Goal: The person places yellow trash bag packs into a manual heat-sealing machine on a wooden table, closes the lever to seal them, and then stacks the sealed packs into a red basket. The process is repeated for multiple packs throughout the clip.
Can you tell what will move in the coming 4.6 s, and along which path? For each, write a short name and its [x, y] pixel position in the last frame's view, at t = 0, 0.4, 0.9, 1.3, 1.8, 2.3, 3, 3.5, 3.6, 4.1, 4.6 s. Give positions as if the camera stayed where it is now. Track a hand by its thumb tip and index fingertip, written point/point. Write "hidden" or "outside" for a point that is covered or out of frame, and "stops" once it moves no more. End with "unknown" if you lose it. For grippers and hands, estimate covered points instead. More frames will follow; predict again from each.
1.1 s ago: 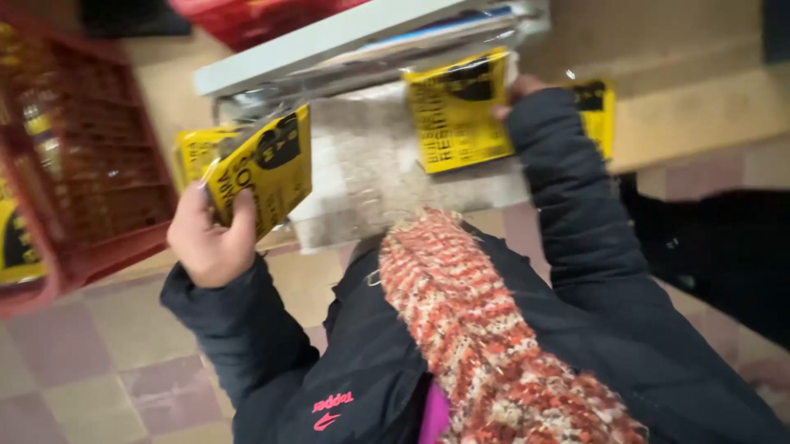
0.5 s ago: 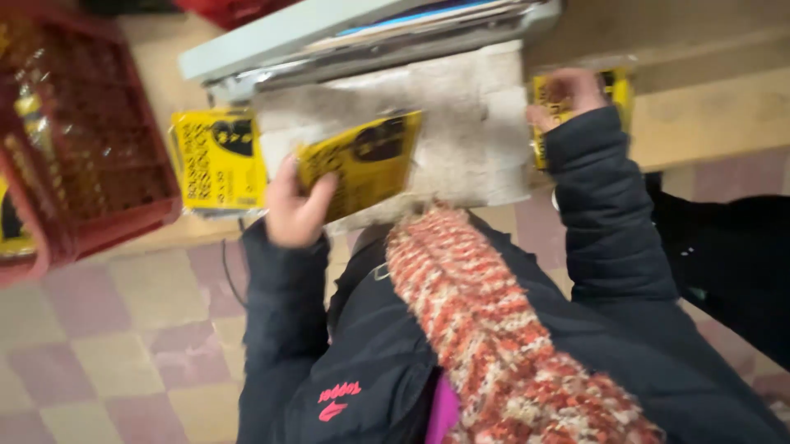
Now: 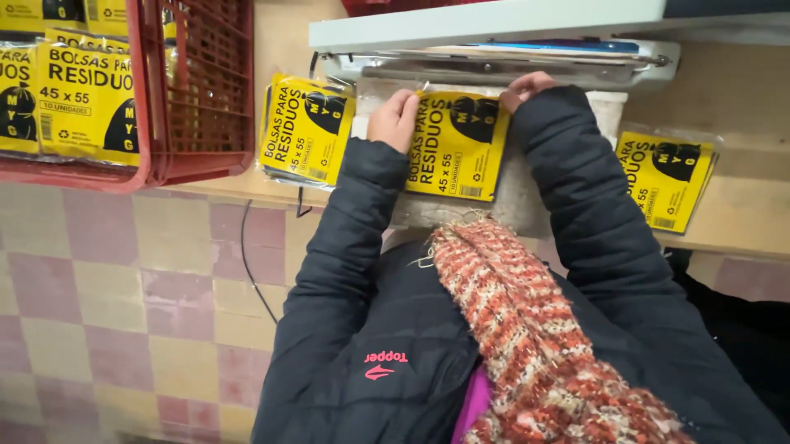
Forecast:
yellow trash bag pack: [454, 146] [475, 125] [474, 125] [467, 128] [467, 128] [467, 128] [485, 112] [587, 143] [655, 170] [668, 195] [668, 195]
yellow trash bag pack: [306, 132] [306, 132] [306, 132] [306, 132] [306, 132] [310, 128] [310, 128] [414, 94] [483, 88] [485, 168] [484, 126]
gray heat sealer lever with black handle: [543, 20] [543, 20] [517, 43] [493, 66] [492, 66] [498, 57] [554, 18] stops
left hand: [414, 97]/[416, 97] [429, 82]/[421, 80] [428, 86]/[417, 89] [389, 95]/[377, 106] [285, 112]/[267, 109] [279, 106]/[269, 107] [289, 108]/[283, 108] [318, 129]/[315, 118] [344, 135]/[344, 129] [419, 119]/[416, 117] [436, 101]/[420, 92]
right hand: [506, 93]/[517, 86] [525, 70]/[530, 71] [520, 18]/[535, 20] [515, 35]/[531, 37] [528, 45]/[546, 47] [520, 27]/[543, 33] [522, 99]/[531, 80] [626, 152]/[647, 150] [685, 175]/[709, 176] [529, 162]/[524, 142] [528, 98]/[541, 100]

